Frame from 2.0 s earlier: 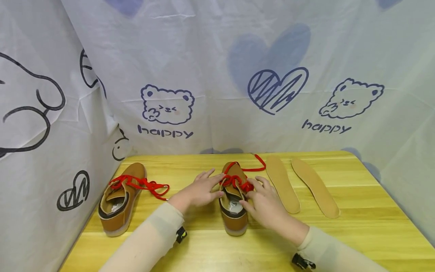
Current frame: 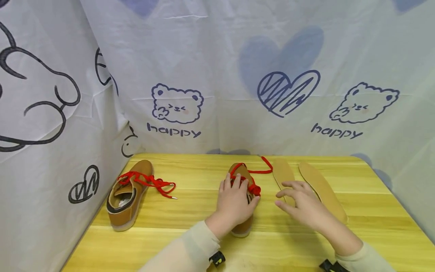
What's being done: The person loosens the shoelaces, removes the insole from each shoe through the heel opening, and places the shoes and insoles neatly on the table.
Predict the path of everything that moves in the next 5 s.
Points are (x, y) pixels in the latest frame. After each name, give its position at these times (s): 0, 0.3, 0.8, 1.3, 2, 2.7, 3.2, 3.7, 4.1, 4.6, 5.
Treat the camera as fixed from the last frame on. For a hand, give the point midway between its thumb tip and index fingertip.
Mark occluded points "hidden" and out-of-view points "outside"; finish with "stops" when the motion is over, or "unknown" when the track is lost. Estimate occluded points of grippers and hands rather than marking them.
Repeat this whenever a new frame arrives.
brown shoe with red laces: (241, 199) (240, 199) (238, 197) (235, 197) (220, 194) (199, 193) (187, 192) (179, 191) (172, 192) (165, 192) (163, 192)
left hand: (250, 185) (252, 190) (243, 188) (239, 189) (225, 186) (205, 184) (194, 183) (185, 182) (178, 182) (172, 182) (170, 183)
right hand: (270, 197) (271, 198) (275, 200) (281, 202) (295, 200) (309, 197) (317, 191) (323, 189) (328, 185) (333, 182) (335, 182)

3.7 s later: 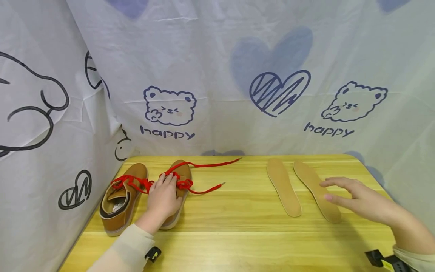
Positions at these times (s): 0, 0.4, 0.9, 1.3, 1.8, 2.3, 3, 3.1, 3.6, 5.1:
brown shoe with red laces: (173, 193) (166, 194) (159, 195) (157, 195) stops
left hand: (180, 184) (173, 184) (167, 184) (165, 185) (165, 185) (175, 184) (193, 184) (196, 183) (209, 181) unknown
right hand: (315, 187) (320, 184) (325, 180) (327, 180) (329, 180) (319, 182) (293, 183) (291, 183) (279, 181) unknown

